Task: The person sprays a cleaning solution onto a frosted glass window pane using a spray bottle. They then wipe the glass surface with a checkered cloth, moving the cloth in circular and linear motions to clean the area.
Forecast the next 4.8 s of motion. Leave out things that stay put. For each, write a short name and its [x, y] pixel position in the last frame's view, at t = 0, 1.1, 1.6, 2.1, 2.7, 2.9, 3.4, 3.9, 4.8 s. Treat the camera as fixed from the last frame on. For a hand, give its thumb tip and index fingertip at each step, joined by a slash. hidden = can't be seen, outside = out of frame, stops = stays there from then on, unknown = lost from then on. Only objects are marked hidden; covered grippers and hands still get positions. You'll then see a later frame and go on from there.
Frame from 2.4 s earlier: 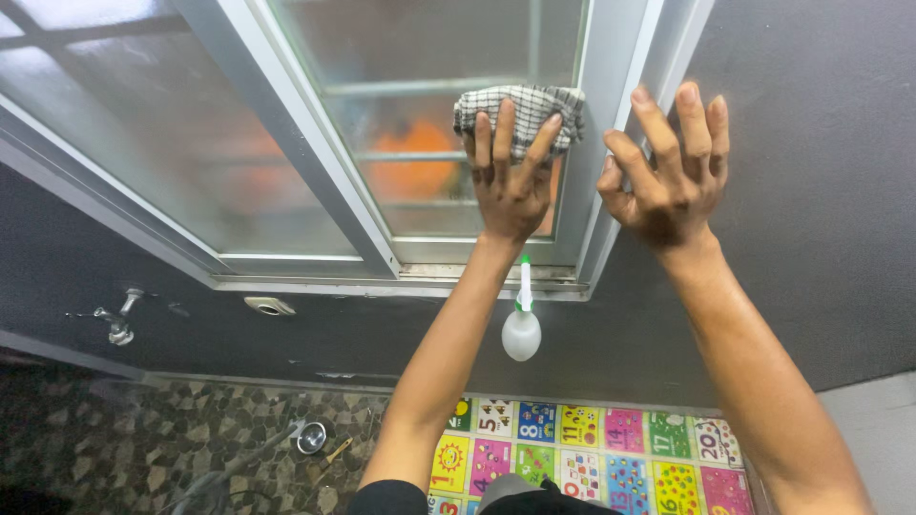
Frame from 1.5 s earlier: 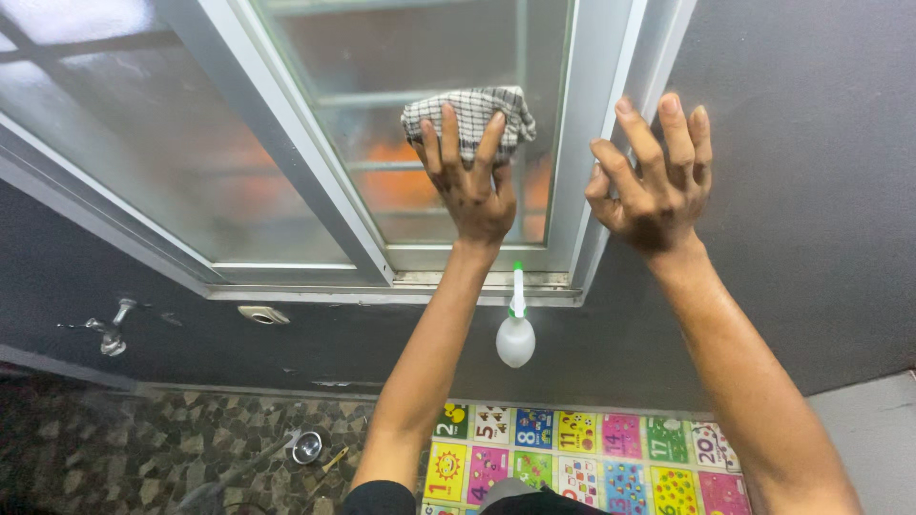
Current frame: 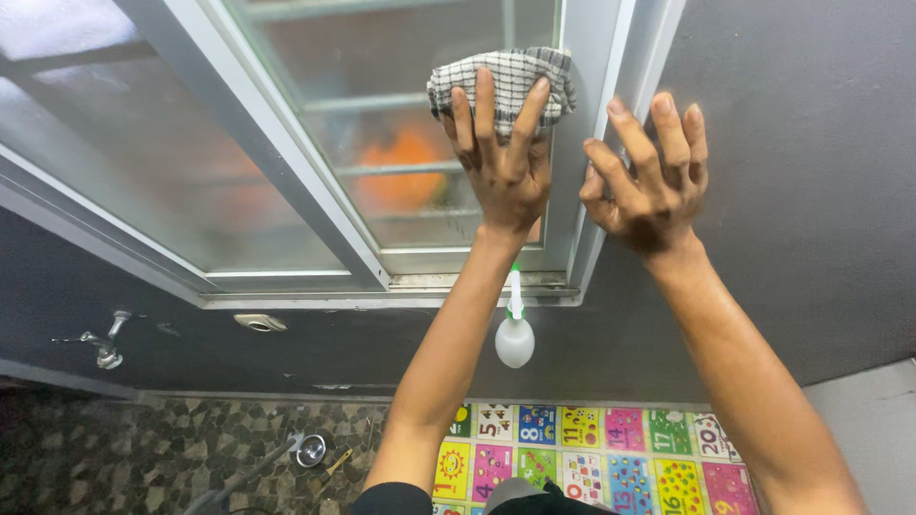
black-and-white checkered cloth: [502, 89] [485, 97] [487, 122] [495, 123] [494, 96] [452, 119] [495, 101] [482, 58] [489, 109]
left hand: [535, 130]/[543, 93] [510, 132]/[530, 99] [515, 147]/[526, 121] [526, 151]/[536, 122] [515, 133]/[537, 101] [480, 149]/[489, 119] [521, 135]/[536, 105] [514, 102]/[529, 66] [516, 140]/[528, 111]

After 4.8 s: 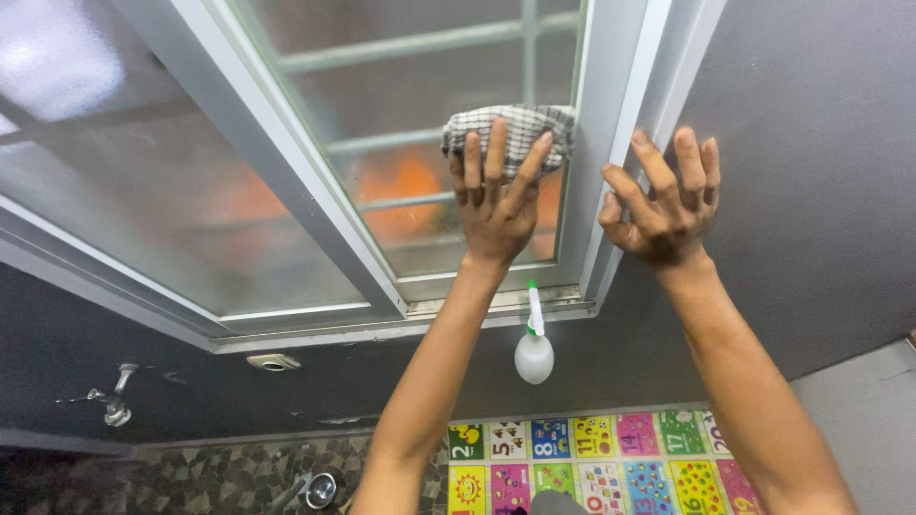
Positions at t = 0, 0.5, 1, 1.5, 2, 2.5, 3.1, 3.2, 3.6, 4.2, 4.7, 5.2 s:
black-and-white checkered cloth: [510, 139] [525, 98] [514, 82] [521, 147] [522, 153] [525, 77] [495, 102] [511, 101] [453, 123] [448, 130] [469, 121] [474, 89]
left hand: [536, 166]/[549, 139] [557, 134]/[570, 102] [541, 128]/[559, 85] [549, 171]/[561, 147] [553, 178]/[561, 155] [554, 121]/[572, 86] [528, 135]/[537, 101] [550, 136]/[557, 104] [484, 153]/[493, 121] [471, 159]/[484, 128] [497, 151]/[505, 125] [509, 123]/[516, 93]

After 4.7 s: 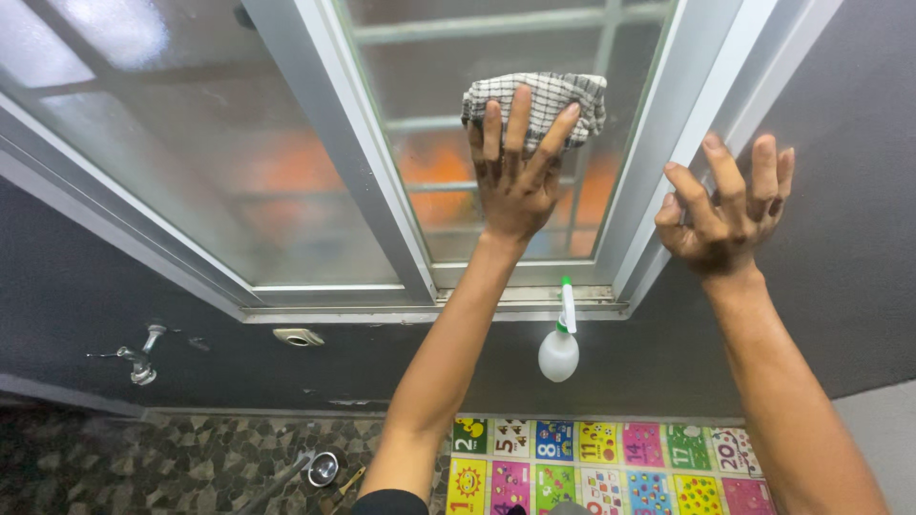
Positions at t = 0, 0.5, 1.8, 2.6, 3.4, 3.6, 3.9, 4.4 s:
black-and-white checkered cloth: [534, 109] [545, 76] [538, 68] [591, 86] [588, 114] [573, 145] [593, 97] [590, 105]
left hand: [558, 143]/[573, 116] [576, 114]/[591, 83] [570, 108]/[584, 72] [613, 121]/[638, 90] [635, 166]/[632, 125] [609, 173]/[616, 145] [627, 134]/[644, 103] [623, 134]/[639, 106]

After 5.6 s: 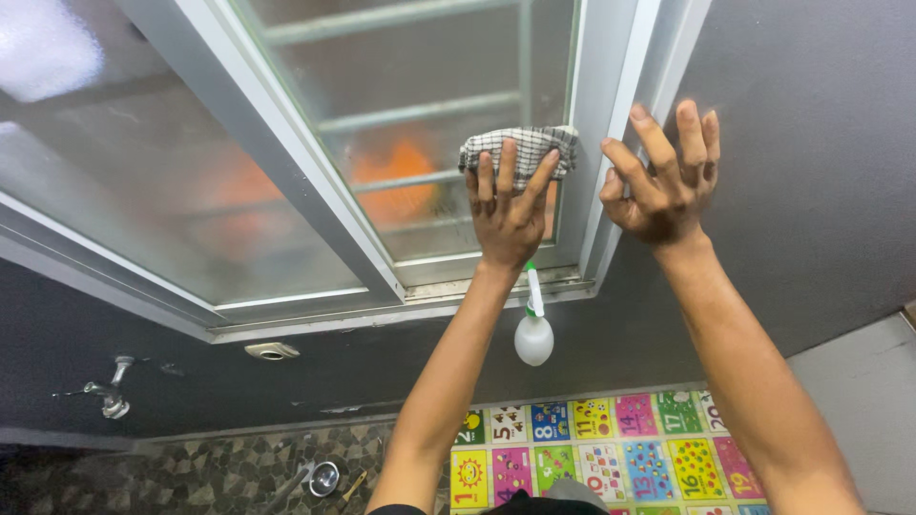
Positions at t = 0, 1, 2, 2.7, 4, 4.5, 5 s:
black-and-white checkered cloth: [518, 154] [508, 80] [518, 168] [518, 185] [449, 108] [434, 133] [477, 133]
left hand: [543, 178]/[555, 154] [528, 113]/[552, 78] [548, 190]/[557, 168] [544, 204]/[552, 184] [478, 142]/[483, 102] [464, 155]/[463, 125] [499, 157]/[508, 129]
right hand: [616, 164]/[608, 144] [613, 165]/[609, 143] [600, 219]/[591, 198] [597, 230]/[593, 211] [611, 222]/[617, 200] [603, 190]/[605, 172] [602, 197]/[601, 181]

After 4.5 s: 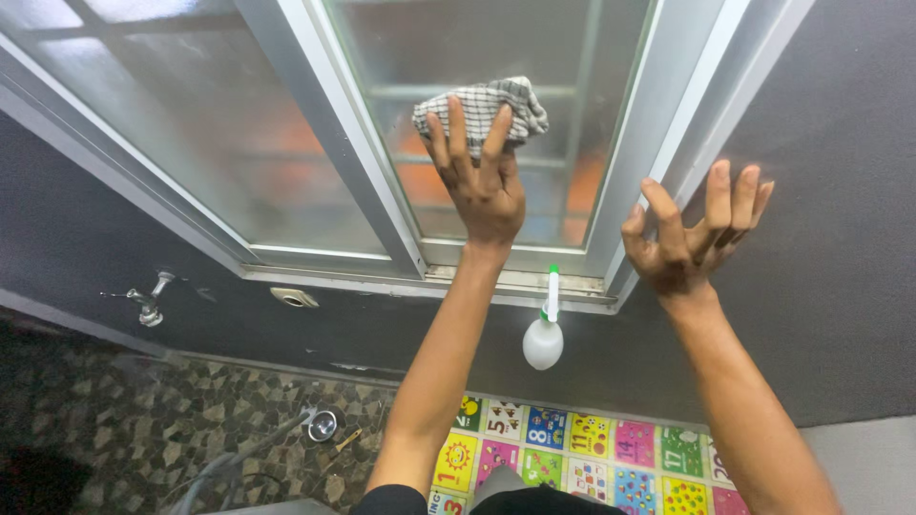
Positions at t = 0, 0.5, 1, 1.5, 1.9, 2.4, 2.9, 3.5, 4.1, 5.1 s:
black-and-white checkered cloth: [479, 114] [523, 122] [566, 105] [496, 103] [555, 141] [565, 118] [563, 103] [566, 114] [568, 120] [502, 153]
left hand: [506, 142]/[510, 112] [541, 151]/[556, 123] [585, 139]/[607, 108] [522, 142]/[529, 105] [575, 168]/[592, 143] [589, 147]/[607, 120] [617, 129]/[607, 105] [611, 137]/[614, 116] [611, 143]/[614, 122] [543, 172]/[531, 154]

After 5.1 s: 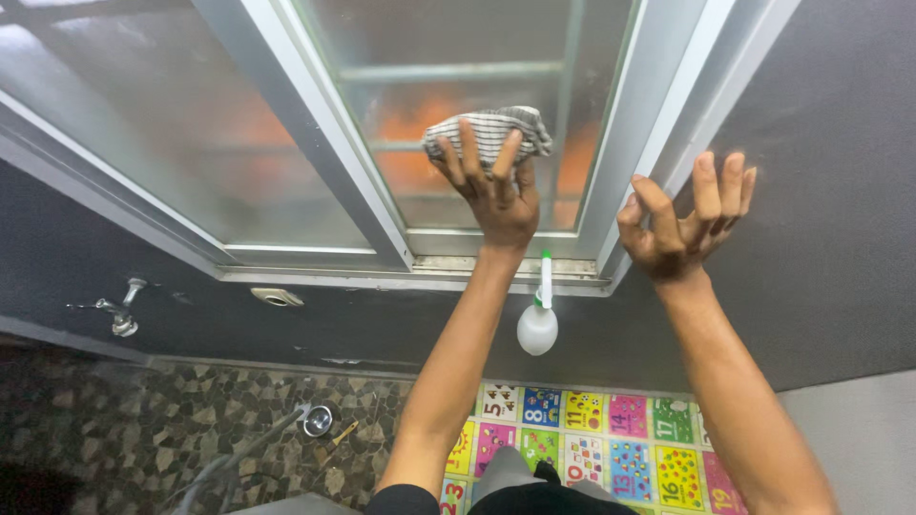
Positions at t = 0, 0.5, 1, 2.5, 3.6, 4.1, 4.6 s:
black-and-white checkered cloth: [488, 139] [436, 167] [432, 181] [422, 158] [439, 33] [393, 23] [397, 84]
left hand: [531, 158]/[518, 139] [474, 183]/[463, 167] [466, 198]/[457, 180] [455, 178]/[446, 161] [484, 71]/[479, 38] [448, 59]/[433, 21] [436, 113]/[435, 86]
right hand: [639, 196]/[642, 184] [621, 203]/[628, 191] [526, 183]/[523, 154] [531, 192]/[525, 169] [545, 122]/[554, 79] stops

